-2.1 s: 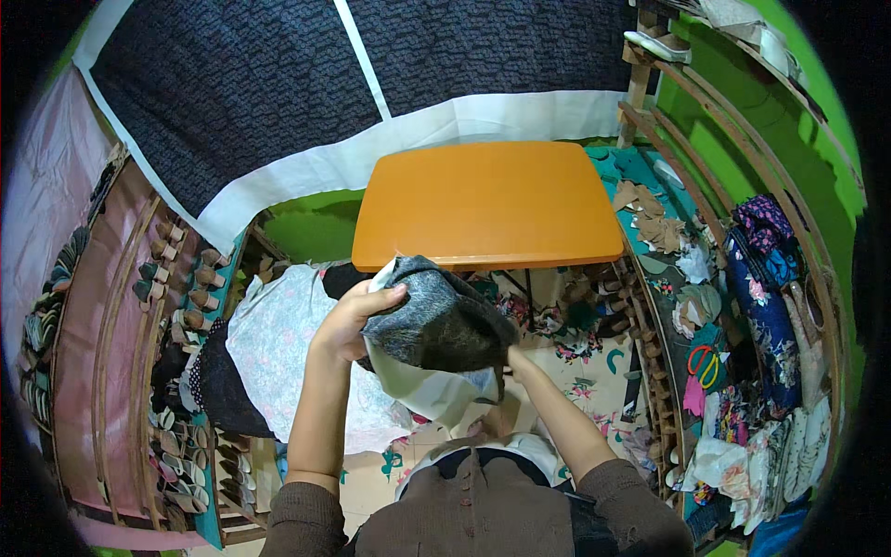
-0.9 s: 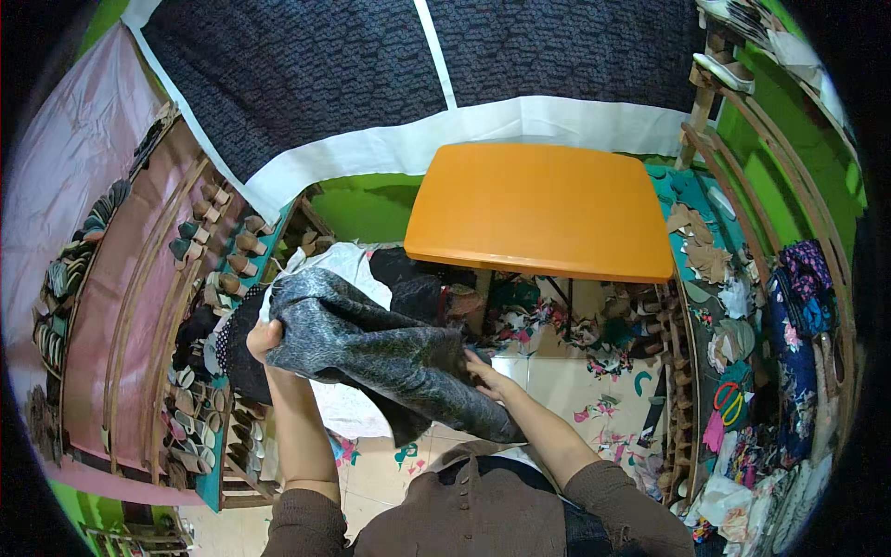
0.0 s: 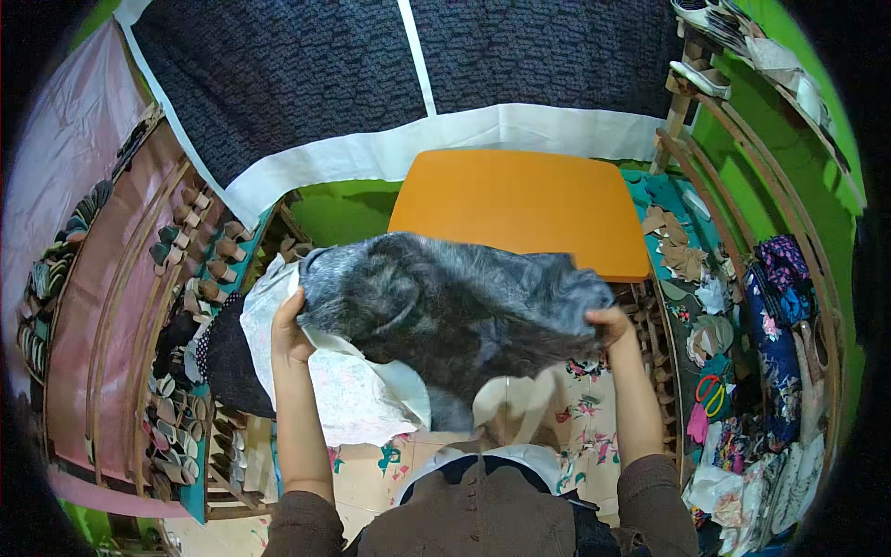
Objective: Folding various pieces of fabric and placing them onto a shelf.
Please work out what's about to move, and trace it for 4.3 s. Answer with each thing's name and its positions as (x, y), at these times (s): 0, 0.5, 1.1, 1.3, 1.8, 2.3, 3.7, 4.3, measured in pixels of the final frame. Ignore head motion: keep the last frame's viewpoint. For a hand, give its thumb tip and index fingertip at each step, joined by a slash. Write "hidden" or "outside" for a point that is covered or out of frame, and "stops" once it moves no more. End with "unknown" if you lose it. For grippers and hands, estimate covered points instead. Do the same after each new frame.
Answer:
gray patterned fabric with cream backing: (448, 309) (504, 321) (475, 283) (476, 247) (490, 197) (499, 243) (529, 209) (528, 197)
left hand: (294, 288)/(312, 276) (362, 290)/(365, 278) (428, 190)/(439, 156) (422, 140)/(442, 124) (438, 118)/(450, 109) (369, 204)/(377, 209) (429, 164)/(417, 157) (471, 172)/(461, 159)
right hand: (596, 306)/(583, 290) (659, 264)/(645, 262) (548, 335)/(546, 339) (604, 218)/(579, 224) (539, 201)/(524, 211) (612, 203)/(594, 198) (636, 163)/(643, 172) (572, 171)/(581, 163)

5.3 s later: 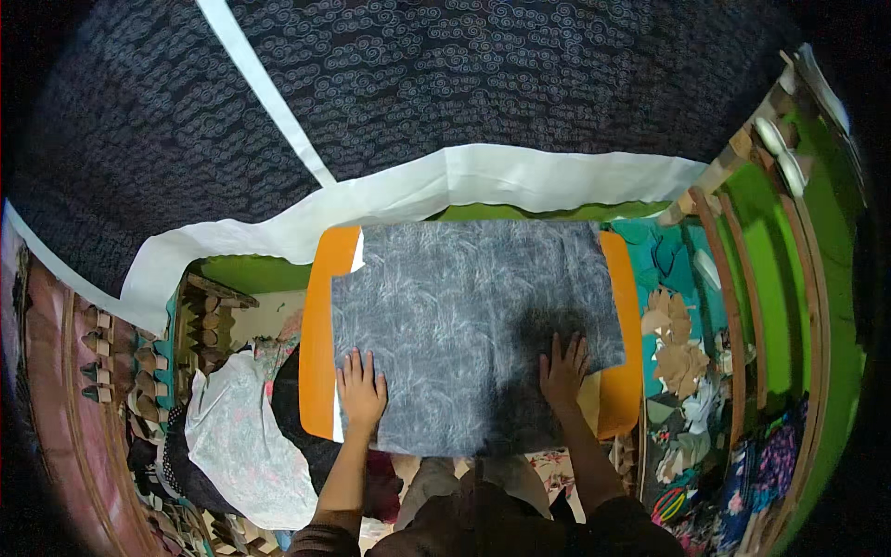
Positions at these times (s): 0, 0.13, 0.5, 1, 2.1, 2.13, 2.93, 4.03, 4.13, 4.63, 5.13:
gray patterned fabric with cream backing: (473, 334) (472, 336) (470, 344) (478, 348) (477, 397) (478, 400) (494, 426) (471, 296) (467, 298) (474, 332) (473, 328)
left hand: (380, 376)/(368, 354) (387, 398)/(377, 375) (391, 453)/(386, 431) (375, 420)/(349, 409) (407, 485)/(401, 470) (410, 485)/(403, 470) (391, 499)/(382, 481) (474, 373)/(469, 337) (483, 373)/(486, 341) (472, 419)/(481, 393) (437, 344)/(427, 317)
right hand: (545, 356)/(559, 335) (533, 388)/(547, 363) (508, 453)/(516, 432) (581, 428)/(605, 414) (495, 488)/(499, 471) (484, 494)/(491, 471) (511, 482)/(503, 474) (541, 319)/(563, 297) (566, 318)/(592, 302) (614, 258)/(611, 249) (500, 350)/(505, 323)

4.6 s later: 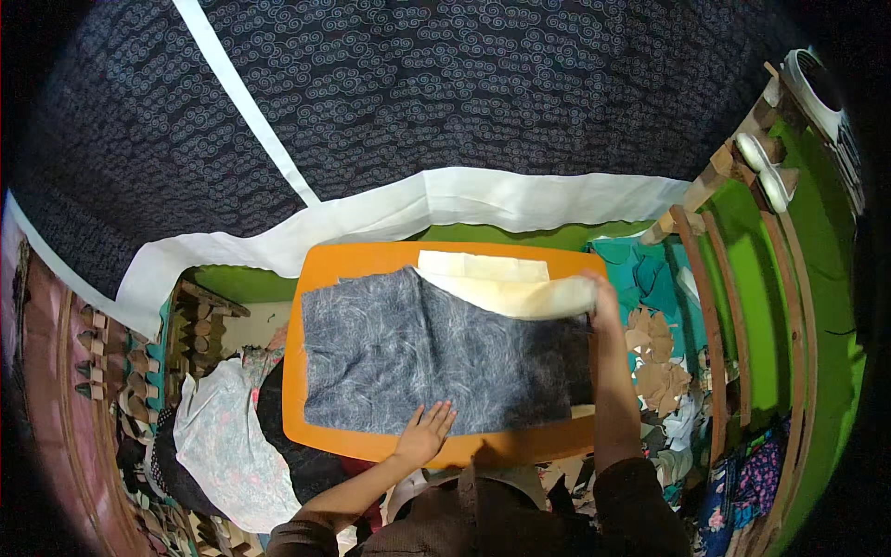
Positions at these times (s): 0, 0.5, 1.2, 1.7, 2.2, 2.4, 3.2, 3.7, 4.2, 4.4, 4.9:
gray patterned fabric with cream backing: (445, 351) (445, 347) (438, 351) (442, 349) (448, 351) (446, 349) (443, 348) (434, 354) (464, 356) (473, 355) (506, 363)
left hand: (445, 434)/(453, 410) (410, 361)/(401, 335) (350, 298)/(340, 278) (350, 283)/(339, 268) (386, 406)/(374, 381) (365, 412)/(344, 392) (346, 414)/(347, 398) (339, 420)/(330, 400) (329, 353)/(332, 349) (354, 313)/(352, 313) (527, 319)/(525, 288)
right hand: (586, 279)/(584, 270) (471, 369)/(476, 343) (477, 303)/(481, 285) (482, 342)/(493, 320) (516, 390)/(521, 369) (552, 392)/(565, 374) (437, 437)/(435, 413) (354, 414)/(347, 397) (405, 412)/(416, 418) (488, 410)/(491, 401) (550, 425)/(551, 428)

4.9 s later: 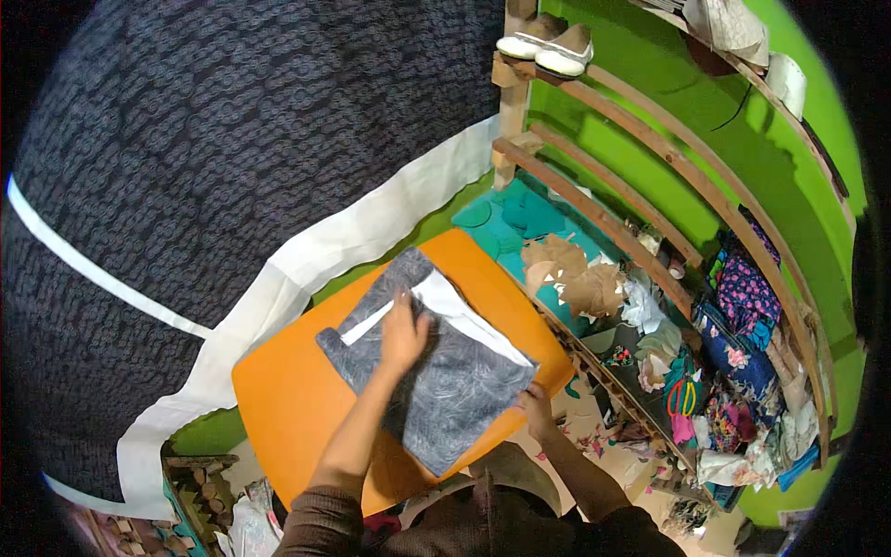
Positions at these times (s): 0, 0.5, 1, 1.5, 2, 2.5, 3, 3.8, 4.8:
gray patterned fabric with cream backing: (434, 365) (423, 358) (424, 364) (423, 362) (444, 389) (412, 371) (416, 375) (408, 384) (413, 395)
left hand: (422, 318)/(405, 295) (461, 420)/(442, 396) (460, 447)/(437, 424) (445, 451)/(440, 430) (443, 457)/(434, 462) (364, 372)/(342, 364) (381, 415)/(351, 410) (469, 380)/(453, 355) (459, 414)/(435, 400)
right hand: (517, 390)/(521, 392) (487, 378)/(483, 360) (491, 374)/(484, 351) (510, 390)/(486, 384) (514, 372)/(499, 373) (418, 311)/(407, 297) (457, 333)/(451, 309) (458, 348)/(454, 343) (462, 362)/(474, 330)

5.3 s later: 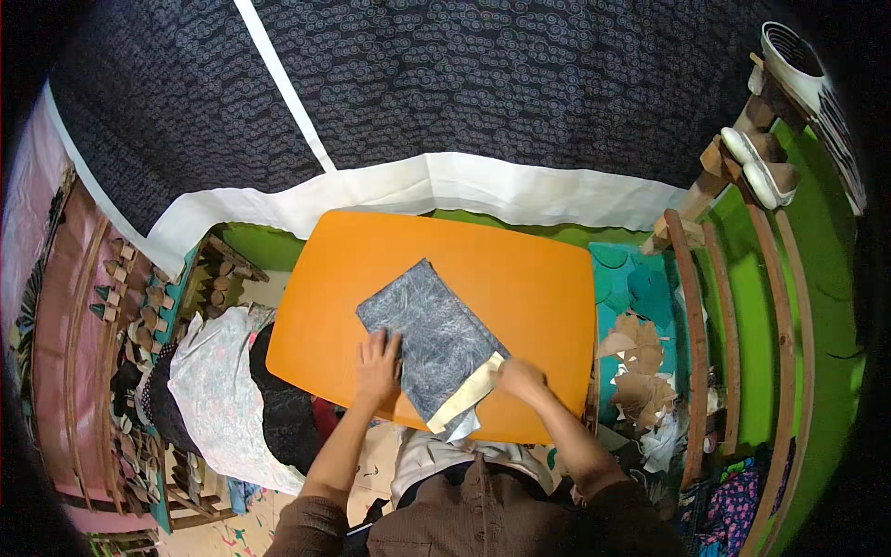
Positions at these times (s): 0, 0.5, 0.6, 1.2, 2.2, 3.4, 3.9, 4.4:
gray patterned fabric with cream backing: (433, 345) (421, 346) (424, 346) (499, 447) outside (719, 405) (720, 408) (707, 419)
left hand: (404, 369)/(402, 345) (408, 360)/(401, 348) (411, 362)/(404, 344) (477, 427)/(497, 403) (539, 544)/(567, 525) (701, 395)/(719, 378) (656, 411)/(677, 398) (574, 458)/(577, 435)
right hand: (486, 373)/(504, 373) (450, 352)/(456, 338) (450, 358)/(450, 343) (495, 454)/(519, 439) outside (703, 428)/(728, 424) (665, 435)/(688, 437) (585, 471)/(599, 459)

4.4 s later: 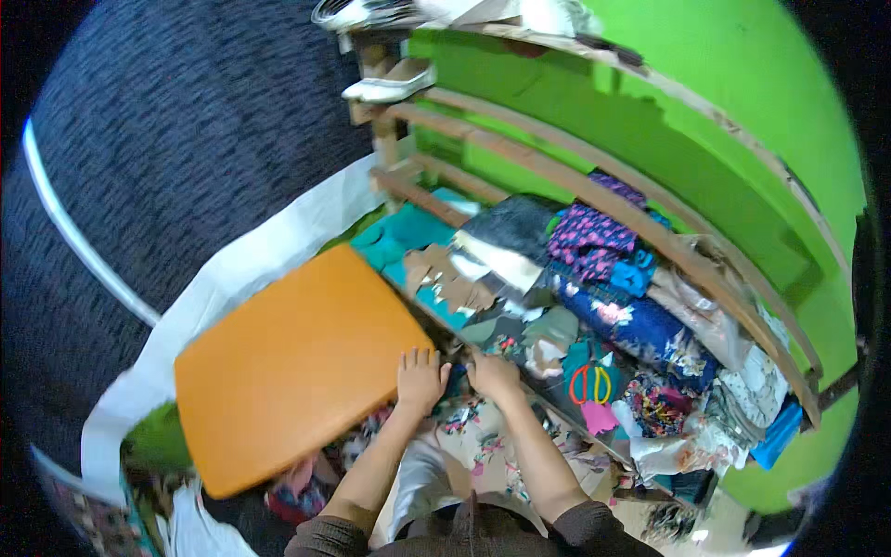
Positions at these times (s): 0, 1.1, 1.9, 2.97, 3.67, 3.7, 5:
floral fabric with white backing: (206, 529) (206, 529) outside outside outside outside outside
left hand: (448, 365)/(436, 351) outside (267, 556)/(255, 553) outside outside outside outside
right hand: (470, 365)/(476, 350) outside (262, 532)/(271, 528) outside outside outside (507, 544)/(501, 542)

